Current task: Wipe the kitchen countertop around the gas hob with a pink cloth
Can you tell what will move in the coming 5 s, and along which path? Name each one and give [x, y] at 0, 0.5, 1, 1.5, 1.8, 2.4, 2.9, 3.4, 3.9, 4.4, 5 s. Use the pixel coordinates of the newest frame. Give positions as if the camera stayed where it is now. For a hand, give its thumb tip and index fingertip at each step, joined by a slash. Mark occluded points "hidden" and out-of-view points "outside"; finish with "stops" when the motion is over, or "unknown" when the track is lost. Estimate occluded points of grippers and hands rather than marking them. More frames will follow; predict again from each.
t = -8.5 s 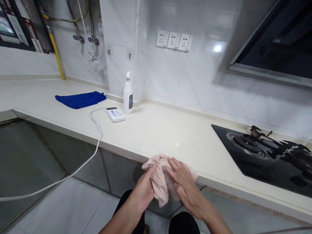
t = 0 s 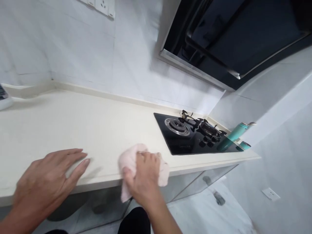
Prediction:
pink cloth: [139, 168] [162, 161] [130, 151] [86, 181] [103, 171] [168, 168] [59, 179] outside [122, 165] [23, 148] [117, 141]
left hand: [82, 162]/[84, 156] [83, 163]/[87, 161] [78, 162]/[83, 149] [88, 185]/[89, 158] [90, 197]/[105, 156] [179, 176]/[179, 170] [59, 206]/[63, 173] outside [129, 175]/[129, 159] [30, 142]/[21, 139] [128, 144]/[127, 135]
right hand: [128, 169]/[135, 156] [160, 161]/[161, 157] [115, 149]/[123, 136] [102, 177]/[100, 158] [174, 149]/[173, 145] [180, 150]/[175, 147] [179, 153]/[176, 148] stops

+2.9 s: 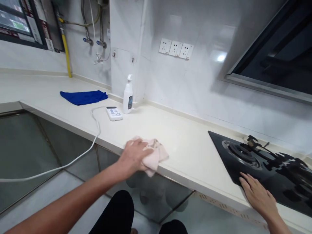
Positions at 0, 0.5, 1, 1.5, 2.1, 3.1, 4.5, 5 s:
pink cloth: [150, 155] [132, 133] [186, 163] [138, 131] [180, 144] hidden [177, 135] [225, 197]
left hand: [149, 170]/[152, 152] [130, 131]/[128, 128] [192, 173]/[190, 161] [142, 129]/[137, 127] [189, 149]/[187, 141] unknown
right hand: [243, 183]/[238, 175] [240, 183]/[237, 176] [241, 186]/[236, 178] [240, 185]/[237, 177] [242, 184]/[238, 177] [242, 180]/[237, 176] [252, 179]/[241, 175] [251, 179]/[241, 176]

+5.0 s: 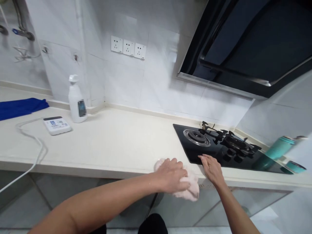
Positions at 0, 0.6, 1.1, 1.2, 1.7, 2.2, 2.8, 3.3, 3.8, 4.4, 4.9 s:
pink cloth: [183, 181] [133, 174] [52, 171] [42, 170] [68, 170] [138, 174] [196, 180] [211, 213] [214, 217] [190, 214] [217, 228]
left hand: [188, 187]/[183, 180] [126, 189]/[137, 174] [39, 184]/[53, 166] [29, 182]/[40, 166] [60, 182]/[67, 165] [140, 185]/[143, 170] [202, 186]/[202, 181] [219, 200]/[208, 193] outside/[206, 208] [192, 195]/[202, 200] outside/[206, 211]

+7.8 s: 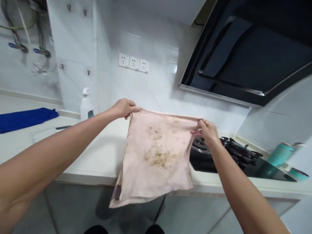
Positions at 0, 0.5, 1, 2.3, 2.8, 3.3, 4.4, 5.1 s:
pink cloth: [157, 156] [149, 161] [145, 164] [161, 171] [223, 161] [184, 151] [219, 175] [160, 166]
left hand: [142, 106]/[136, 114] [126, 152]/[124, 153] [119, 156]/[118, 157] [113, 154]/[113, 157] unknown

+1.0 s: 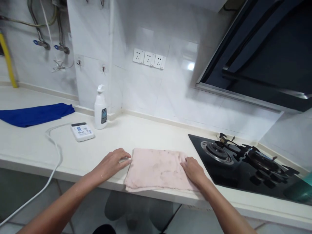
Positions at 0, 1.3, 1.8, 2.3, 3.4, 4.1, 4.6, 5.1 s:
pink cloth: [158, 170] [177, 182] [249, 176] [201, 159] [245, 193] [178, 177] [209, 162] [199, 159]
left hand: [132, 160]/[131, 160] [126, 157]/[125, 159] unknown
right hand: [182, 163]/[183, 164] [174, 181]/[170, 175] [238, 167]/[241, 165] [190, 158]/[189, 153] [233, 184]/[237, 180] [183, 180]/[178, 173] [200, 160]/[198, 154] unknown

